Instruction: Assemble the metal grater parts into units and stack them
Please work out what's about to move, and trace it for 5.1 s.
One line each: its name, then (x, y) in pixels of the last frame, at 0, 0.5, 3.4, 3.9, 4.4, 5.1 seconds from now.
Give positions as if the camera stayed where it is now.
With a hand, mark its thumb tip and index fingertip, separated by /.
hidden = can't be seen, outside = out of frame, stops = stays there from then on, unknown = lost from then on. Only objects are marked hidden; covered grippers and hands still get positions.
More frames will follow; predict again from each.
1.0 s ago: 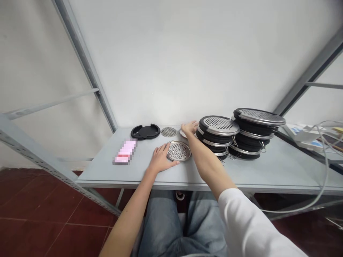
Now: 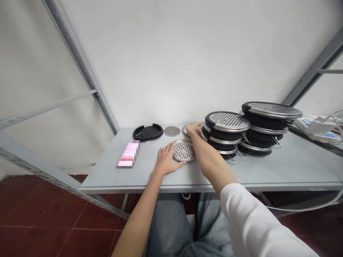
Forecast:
left hand: (185, 162)/(175, 141) (186, 163)/(176, 142) (157, 143)/(151, 137) (158, 143)/(157, 140) (158, 143)/(157, 140) (156, 144)/(157, 142)

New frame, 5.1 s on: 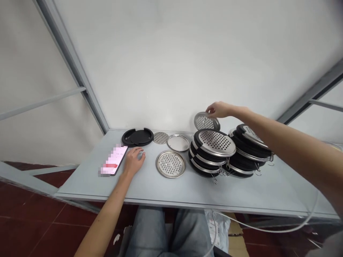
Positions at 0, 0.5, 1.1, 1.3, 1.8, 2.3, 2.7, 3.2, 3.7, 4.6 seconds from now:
perforated metal lid: (204, 121) (165, 139) (170, 158) (170, 161) stops
left hand: (143, 153)/(144, 151) (159, 162)/(146, 144) (164, 172)/(155, 150) (164, 174)/(161, 154) (166, 177)/(161, 155) (166, 177)/(160, 156) (166, 178)/(160, 156) (165, 177)/(159, 155) (166, 177)/(158, 155) (175, 186)/(177, 191)
right hand: (206, 117)/(206, 114) (182, 140)/(180, 134) (182, 164)/(185, 152) (181, 167)/(182, 154) (179, 169)/(182, 157) (179, 169)/(180, 159) (178, 170)/(179, 159) (176, 171)/(177, 160) stops

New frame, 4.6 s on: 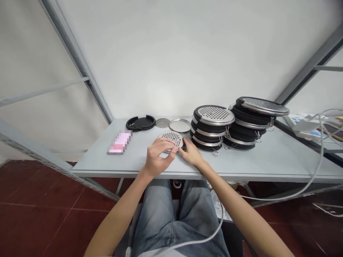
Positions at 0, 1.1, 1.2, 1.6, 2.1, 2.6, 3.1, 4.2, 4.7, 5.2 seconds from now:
left hand: (175, 147)/(177, 151) (186, 156)/(190, 158) (181, 153)/(184, 154) (172, 148)/(168, 154) (160, 135)/(159, 136) (168, 152)/(163, 135) (167, 151)/(162, 135) (163, 143)/(161, 135) (164, 144)/(163, 135) (165, 143)/(165, 136)

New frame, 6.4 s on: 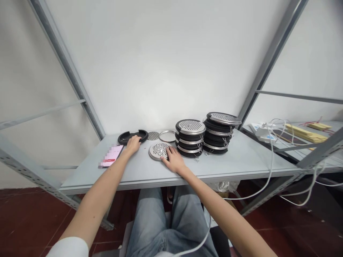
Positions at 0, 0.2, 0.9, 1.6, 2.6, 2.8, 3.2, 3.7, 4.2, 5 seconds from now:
black round plastic holder: (138, 136) (144, 138) (142, 149) (139, 149) (146, 152) (146, 152) (147, 152) (148, 152) (150, 149) (150, 150)
left hand: (140, 143)/(142, 140) (135, 147)/(140, 145) (128, 150)/(135, 152) (139, 160)/(140, 155) (142, 154)/(148, 148) (143, 151)/(147, 143) (147, 151)/(149, 149) (151, 156)/(147, 145) (151, 156)/(147, 146) (151, 158)/(147, 150)
right hand: (161, 157)/(166, 148) (162, 157)/(166, 148) (162, 157)/(166, 148) (159, 162)/(161, 150) (160, 160)/(159, 153) (160, 161)/(158, 153) (158, 158)/(157, 149) (162, 152)/(163, 146) (165, 150)/(167, 141) (163, 153)/(162, 146)

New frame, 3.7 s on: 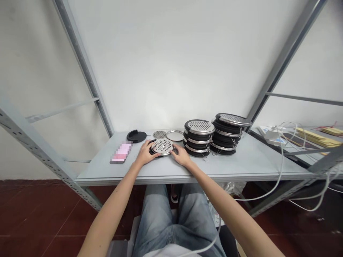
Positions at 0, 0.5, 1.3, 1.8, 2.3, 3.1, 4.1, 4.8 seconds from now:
right hand: (171, 150)/(171, 144) (174, 148)/(175, 140) (171, 151)/(171, 145) (173, 149)/(173, 143) (171, 151)/(171, 144) (169, 153)/(172, 142) (167, 157)/(170, 145) (166, 157)/(170, 143)

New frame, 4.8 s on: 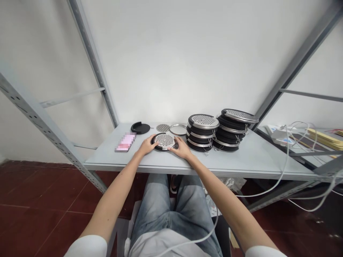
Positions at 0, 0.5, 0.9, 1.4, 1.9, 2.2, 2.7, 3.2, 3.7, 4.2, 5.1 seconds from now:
left hand: (158, 142)/(157, 134) (157, 141)/(159, 135) (159, 142)/(158, 136) (160, 147)/(156, 139) (161, 148)/(157, 136) (161, 148)/(157, 136) (160, 148)/(157, 137) (162, 148)/(158, 138) (160, 146)/(157, 136) (157, 145)/(156, 137) (157, 142)/(157, 136)
right hand: (168, 149)/(173, 136) (166, 151)/(172, 137) (164, 151)/(171, 137) (164, 152)/(171, 138) (163, 151)/(168, 140) (163, 151)/(167, 141) (163, 151)/(167, 141) (163, 151)/(162, 144) (164, 150)/(162, 143) (168, 154)/(164, 147) (166, 154)/(168, 142)

